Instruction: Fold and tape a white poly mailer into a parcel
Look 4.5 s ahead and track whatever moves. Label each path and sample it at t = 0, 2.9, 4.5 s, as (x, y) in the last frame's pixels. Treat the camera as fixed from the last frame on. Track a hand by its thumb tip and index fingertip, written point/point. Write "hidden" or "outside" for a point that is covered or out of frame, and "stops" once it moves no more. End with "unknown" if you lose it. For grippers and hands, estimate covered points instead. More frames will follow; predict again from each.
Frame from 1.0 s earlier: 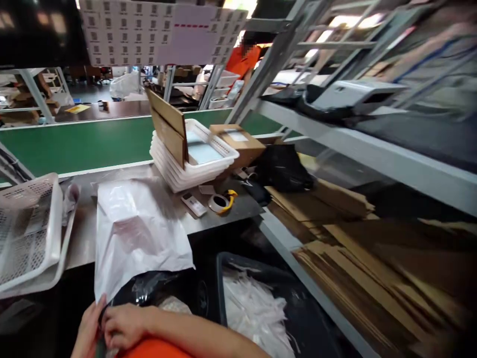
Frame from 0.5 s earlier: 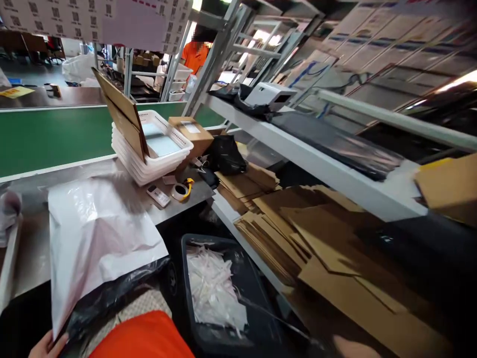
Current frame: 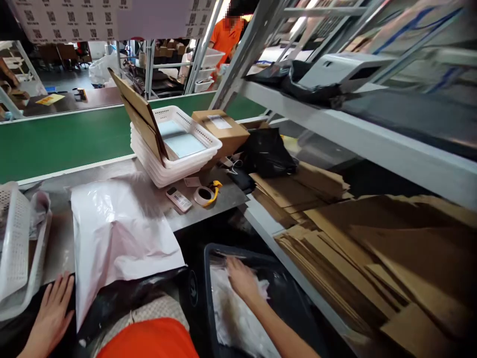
white poly mailer: (125, 239) (122, 212) (121, 223)
left hand: (70, 306)/(73, 281) (94, 189)/(89, 194) (116, 202)/(112, 206)

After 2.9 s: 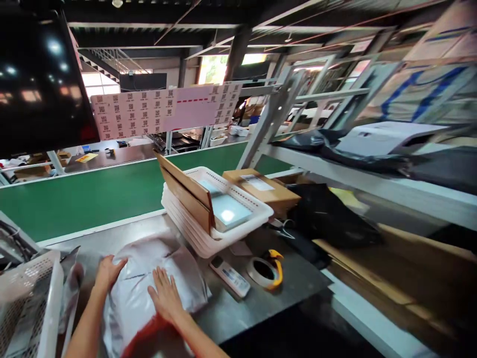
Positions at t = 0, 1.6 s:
white poly mailer: (153, 288) (151, 306)
left hand: (125, 257)/(117, 261) (146, 273)/(141, 279)
right hand: (150, 285)/(154, 269) (150, 273)/(155, 275)

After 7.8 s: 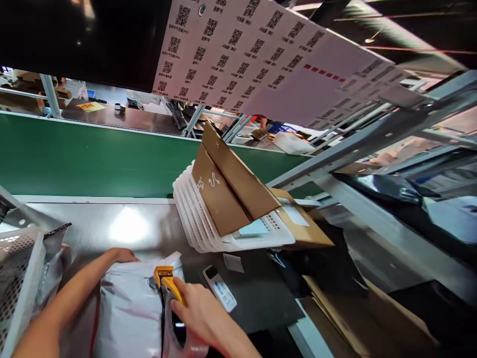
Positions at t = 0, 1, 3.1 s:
white poly mailer: (136, 306) (133, 294) (133, 222)
yellow tape dispenser with tape roll: (176, 308) (166, 332) (163, 292)
left hand: (140, 264)/(134, 266) (141, 350)/(143, 298) (133, 199)/(123, 200)
right hand: (179, 301)/(175, 296) (167, 339)/(168, 313) (167, 302)/(163, 279)

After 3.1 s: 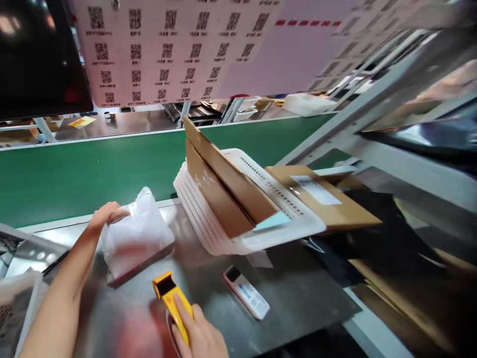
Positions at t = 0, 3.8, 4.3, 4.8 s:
white poly mailer: (136, 237) (154, 334) (154, 334) (162, 342)
yellow tape dispenser with tape roll: (176, 313) hidden hidden (183, 275)

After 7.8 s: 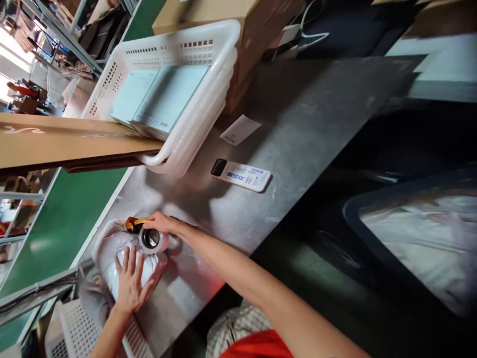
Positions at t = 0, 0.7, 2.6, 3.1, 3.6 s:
white poly mailer: (130, 266) (130, 250) (158, 260) stops
yellow tape dispenser with tape roll: (148, 235) (192, 307) hidden hidden (164, 253)
left hand: (148, 280)/(143, 258) (148, 224)/(135, 213) (126, 253)/(136, 247) unknown
right hand: (147, 226)/(143, 227) (191, 295)/(187, 276) unknown

